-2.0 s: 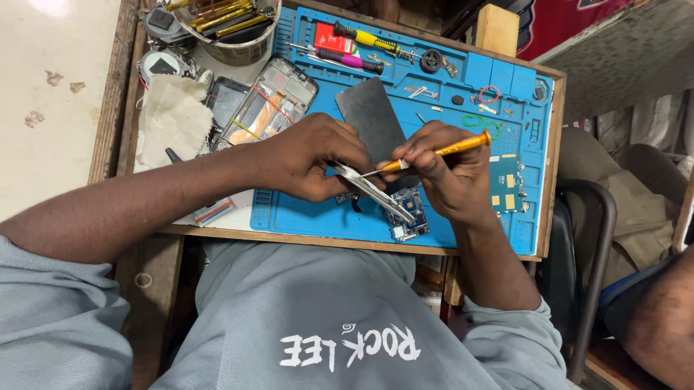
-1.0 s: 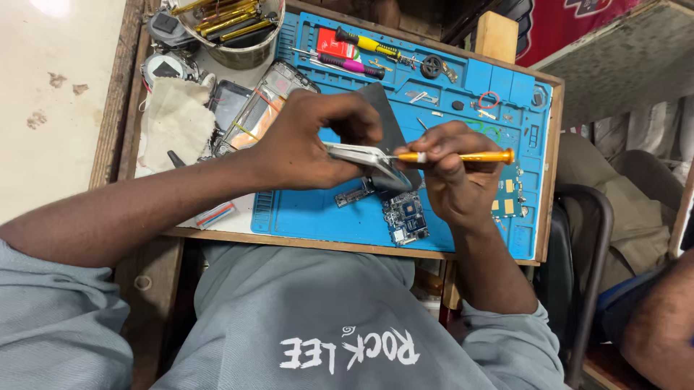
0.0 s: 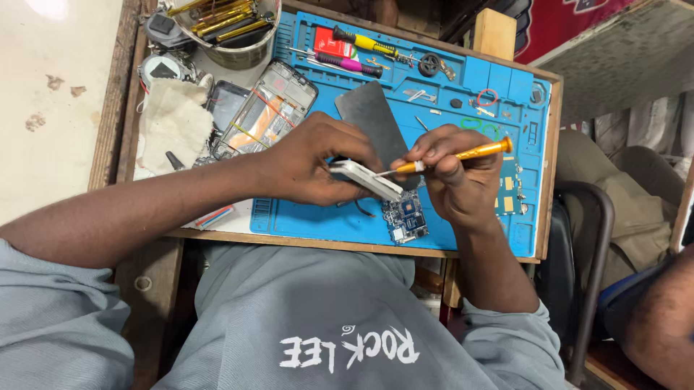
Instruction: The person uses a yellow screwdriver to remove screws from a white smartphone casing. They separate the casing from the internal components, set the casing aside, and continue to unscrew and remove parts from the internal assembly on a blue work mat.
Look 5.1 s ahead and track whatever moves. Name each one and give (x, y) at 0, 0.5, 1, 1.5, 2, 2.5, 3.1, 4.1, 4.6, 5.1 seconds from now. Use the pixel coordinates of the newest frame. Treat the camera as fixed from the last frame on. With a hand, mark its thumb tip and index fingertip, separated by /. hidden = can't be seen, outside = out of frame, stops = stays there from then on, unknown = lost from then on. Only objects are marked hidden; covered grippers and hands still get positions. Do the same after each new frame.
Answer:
yellow-gold screwdriver: (450, 158) (455, 171) (446, 226) (445, 247) (464, 259) (474, 237) (473, 224) (472, 217) (466, 216) (479, 178)
white phone casing with open centre: (365, 183) (369, 188) (363, 194) (360, 206) (360, 217) (363, 218) (367, 218) (372, 216) (369, 213) (365, 200)
white phone internal mid-frame: (368, 179) (371, 183) (365, 190) (360, 199) (360, 213) hidden hidden (372, 212) (372, 209) (368, 193)
phone screen with blue backing: hidden hidden hidden (364, 157) (361, 163) (350, 147) (352, 153) hidden hidden hidden
left hand: (367, 196)/(377, 178) (368, 196)/(375, 179) (356, 198)/(373, 186) (359, 195)/(380, 192) (365, 204)/(383, 199) (373, 200)/(380, 203) (372, 200)/(379, 198) (359, 212)/(388, 201) (361, 209)/(381, 194) (346, 209)/(351, 184)
right hand: (452, 167)/(434, 159) (449, 181)/(432, 173) (417, 243)/(414, 221) (410, 261)/(413, 239) (430, 274)/(430, 252) (451, 257)/(442, 237) (455, 242)/(446, 226) (456, 238)/(445, 222) (457, 238)/(443, 219) (474, 194)/(463, 176)

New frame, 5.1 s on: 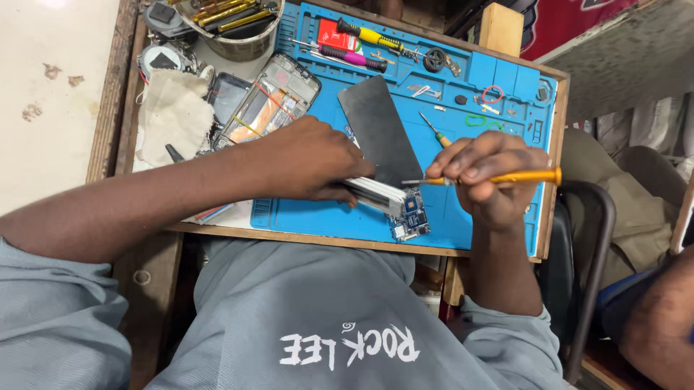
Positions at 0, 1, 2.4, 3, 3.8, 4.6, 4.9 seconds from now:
yellow-gold screwdriver: (488, 179) (434, 154) (426, 150) (420, 155) (415, 158) (421, 168) (419, 166)
white phone casing with open centre: (369, 197) (382, 192) (379, 188) (367, 182) stops
white phone internal mid-frame: (372, 191) (384, 185) (383, 181) (370, 176) stops
left hand: (349, 206)/(355, 182) (361, 194)/(357, 175) (361, 190)/(351, 170) (345, 178)/(357, 160) (345, 182)/(352, 167) (344, 183)/(357, 171) (346, 182)/(358, 170)
right hand: (483, 195)/(471, 176) (415, 167)/(414, 160) (407, 161)/(405, 155) (400, 168)/(401, 155) (396, 170)/(395, 159) (405, 180)/(401, 169) (392, 176)/(393, 165)

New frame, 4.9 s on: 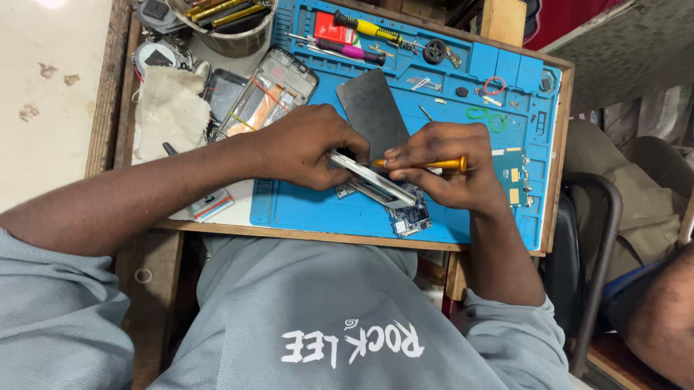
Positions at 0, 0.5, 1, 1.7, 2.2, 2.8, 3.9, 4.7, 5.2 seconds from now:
yellow-gold screwdriver: (418, 164) (413, 166) (412, 166) (402, 164) (404, 133) (411, 130) (434, 115) (436, 122) (392, 132)
white phone casing with open centre: (370, 183) (370, 184) (369, 188) (371, 183) (374, 160) (377, 162) (314, 181) (291, 181) (291, 181)
white phone internal mid-frame: (373, 178) (375, 179) (373, 183) (376, 177) (379, 165) (381, 167) (364, 151) (363, 151) (357, 156)
left hand: (345, 180)/(356, 169) (347, 183)/(355, 168) (346, 184)/(357, 171) (344, 181)/(359, 160) (359, 158)/(357, 120) (362, 158)/(351, 127) (281, 188)/(292, 164) (327, 134)/(342, 115) (330, 176)/(370, 116)
right hand: (390, 174)/(391, 162) (394, 176)/(391, 164) (392, 180)/(392, 169) (383, 173)/(381, 162) (387, 140)/(385, 130) (398, 140)/(396, 126) (418, 119)/(423, 102) (416, 111)/(407, 117) (359, 186)/(354, 147)

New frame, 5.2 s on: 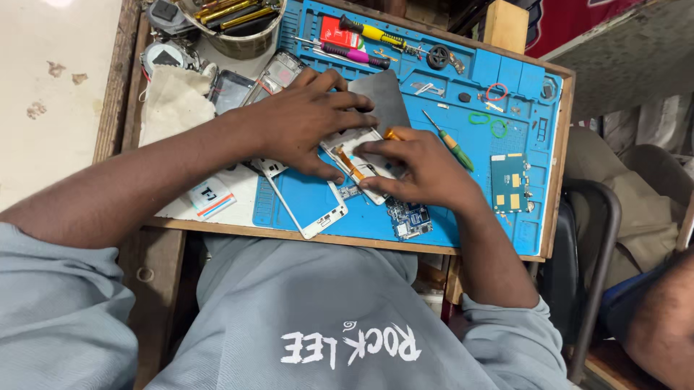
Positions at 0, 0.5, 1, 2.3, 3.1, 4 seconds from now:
yellow-gold screwdriver: (395, 138) (368, 137) (397, 128) (423, 117) (436, 136) hidden
white phone internal mid-frame: (360, 160) (357, 165) (359, 157) (369, 150) (405, 121) (400, 104)
left hand: (333, 181)/(373, 121) (328, 176)/(385, 111) (320, 156)/(374, 109) (319, 165)/(370, 104) (372, 155)/(368, 30) (375, 128)/(365, 33)
right hand: (362, 191)/(357, 152) (350, 184)/(333, 141) (370, 174)/(366, 158) (393, 194)/(393, 129) (428, 176)/(398, 121) (429, 153)/(386, 115)

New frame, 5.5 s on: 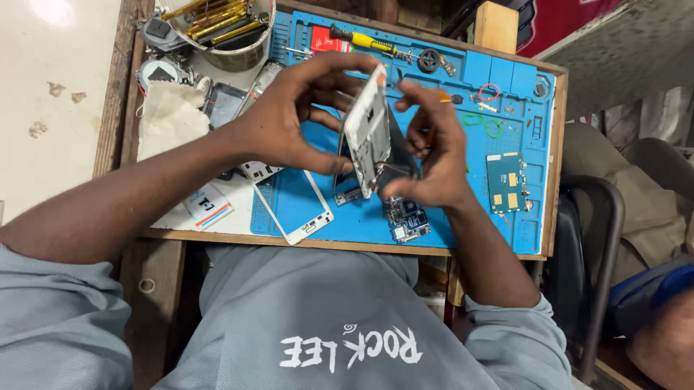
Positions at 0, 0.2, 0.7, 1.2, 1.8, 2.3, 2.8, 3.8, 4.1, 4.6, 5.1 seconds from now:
yellow-gold screwdriver: (436, 117) (466, 117) (444, 138) (448, 140) (437, 143) (429, 148) (431, 142) (433, 126) (427, 127) (421, 128) (421, 130)
white phone internal mid-frame: (369, 130) (374, 152) (373, 170) (360, 165) (361, 171) (361, 174) (366, 175) (345, 172) (348, 173) (349, 181) (348, 183)
phone screen with blue backing: (347, 141) (358, 154) (351, 167) (327, 164) (334, 163) (334, 163) (335, 167) (308, 165) (309, 171) (316, 172) (317, 168)
left hand: (343, 170)/(376, 64) (342, 189)/(388, 101) (353, 198)/(395, 127) (330, 184)/(376, 115) (334, 195)/(383, 132) (336, 201)/(379, 132) (345, 201)/(382, 132) (348, 124)/(376, 140) (354, 137)/(372, 124) (364, 143)/(364, 122) (366, 142)/(357, 118)
right hand: (387, 195)/(406, 85) (398, 129)/(421, 98) (388, 124)/(396, 119) (381, 133)/(394, 128) (387, 130)/(390, 122) (394, 136)/(390, 124) (390, 134)/(387, 124) (389, 130)/(385, 115) (388, 125)/(381, 116) (385, 130)/(378, 117) (381, 137)/(380, 121)

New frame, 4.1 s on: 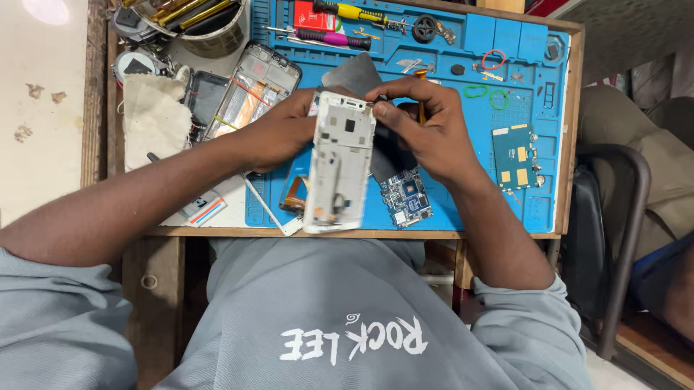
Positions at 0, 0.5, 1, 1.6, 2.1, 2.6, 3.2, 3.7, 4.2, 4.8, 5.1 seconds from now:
yellow-gold screwdriver: (422, 108) (415, 111) (416, 113) (412, 118) (411, 124) (431, 106) (441, 141) (439, 141) (437, 103) (419, 128) (411, 139)
white phone internal mid-frame: (340, 163) (343, 171) (342, 173) (345, 171) (351, 175) (388, 160) (398, 137) (390, 130) (383, 128) (396, 134) (385, 96)
phone screen with blue backing: (300, 163) (307, 163) (307, 159) (309, 147) (310, 116) (281, 85) (235, 93) (251, 95) (271, 82) stops
left hand: (345, 124)/(364, 109) (355, 130)/(355, 108) (357, 129)/(347, 103) (345, 110)/(347, 96) (331, 70)/(330, 52) (303, 32)/(302, 12) (257, 41)/(245, 4) (281, 49)/(285, 8) (344, 120)/(347, 73) (362, 143)/(368, 130) (354, 117)/(356, 96)
right hand: (380, 109)/(373, 100) (377, 115)/(369, 101) (374, 122)/(372, 105) (376, 132)/(369, 114) (375, 143)/(366, 118) (409, 114)/(402, 100) (421, 84)/(414, 77) (416, 84)/(413, 77) (422, 86)/(416, 76) (411, 129)/(399, 104) (387, 153)/(379, 122)

